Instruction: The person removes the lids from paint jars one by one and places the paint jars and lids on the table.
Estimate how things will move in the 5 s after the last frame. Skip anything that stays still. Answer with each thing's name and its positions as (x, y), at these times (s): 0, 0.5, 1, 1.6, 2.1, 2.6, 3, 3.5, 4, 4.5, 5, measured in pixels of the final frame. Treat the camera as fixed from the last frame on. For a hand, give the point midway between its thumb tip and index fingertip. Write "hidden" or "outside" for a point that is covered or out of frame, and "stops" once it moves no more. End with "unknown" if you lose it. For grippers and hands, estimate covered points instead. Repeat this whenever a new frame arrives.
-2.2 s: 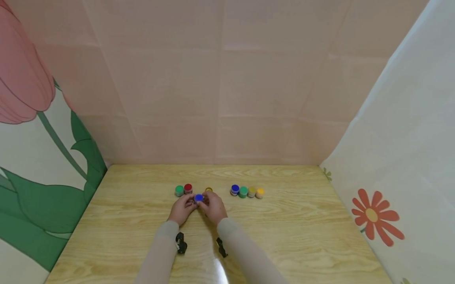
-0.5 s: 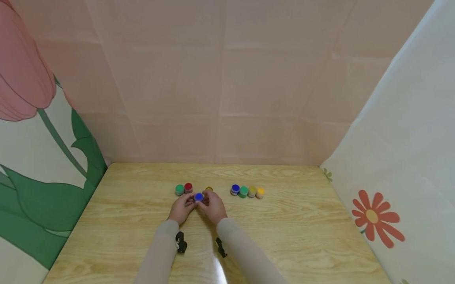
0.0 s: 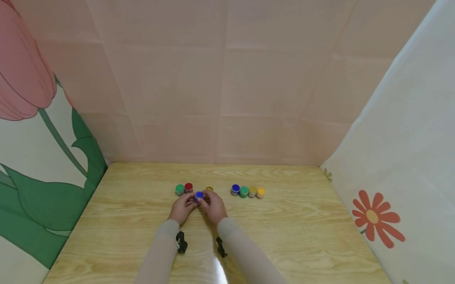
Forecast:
blue paint jar: (198, 200) (198, 199) (197, 197) (199, 193) stops
blue jar lid: (200, 195) (205, 196) (202, 204) (198, 213) stops
red paint jar: (188, 189) (188, 189) (188, 189) (188, 189) (188, 189) (188, 189) (188, 189) (188, 189) (189, 190) (190, 196) (190, 199)
red jar lid: (188, 185) (188, 185) (188, 185) (188, 185) (188, 185) (188, 185) (188, 185) (188, 185) (189, 188) (190, 194) (190, 197)
left hand: (209, 199) (210, 199) (209, 197) (209, 195) (210, 195) (207, 195) (197, 190) (198, 183) (200, 188) (204, 195) (202, 197)
right hand: (211, 196) (216, 197) (214, 205) (210, 219) (210, 221) (211, 215) (208, 201) (205, 197) (204, 197) (209, 198) (207, 199)

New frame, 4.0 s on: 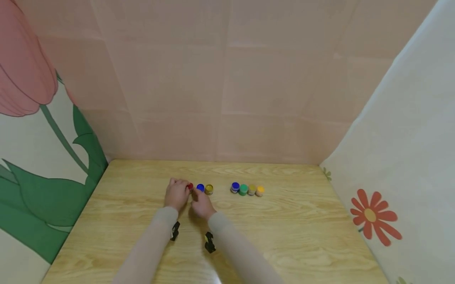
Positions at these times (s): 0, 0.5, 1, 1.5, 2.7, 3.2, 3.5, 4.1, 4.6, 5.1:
red paint jar: (190, 188) (191, 194) (191, 197) stops
red jar lid: (190, 185) (191, 192) stops
left hand: (200, 186) (204, 193) (202, 195) stops

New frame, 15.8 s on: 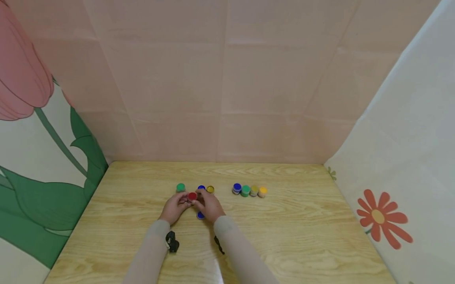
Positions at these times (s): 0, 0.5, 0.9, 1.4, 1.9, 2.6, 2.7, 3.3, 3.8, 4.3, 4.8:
red jar lid: (192, 196) (193, 196) (193, 195) (193, 195) (193, 196) (192, 195) (193, 195) (199, 198) (193, 208) (191, 216) (191, 217)
right hand: (205, 197) (204, 197) (205, 196) (205, 196) (204, 197) (204, 196) (204, 195) (213, 195) (205, 205) (203, 212) (204, 212)

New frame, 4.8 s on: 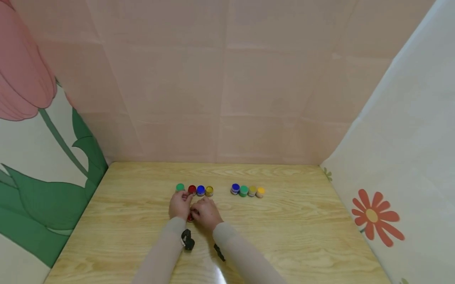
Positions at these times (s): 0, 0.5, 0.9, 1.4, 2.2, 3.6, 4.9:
green-lidded paint jar: (180, 188) (180, 188) (180, 188) (180, 188) (184, 199) stops
left hand: (203, 195) (199, 195) (185, 191) (188, 188) (194, 198) stops
right hand: (203, 212) (202, 206) (199, 199) (198, 197) (200, 202) stops

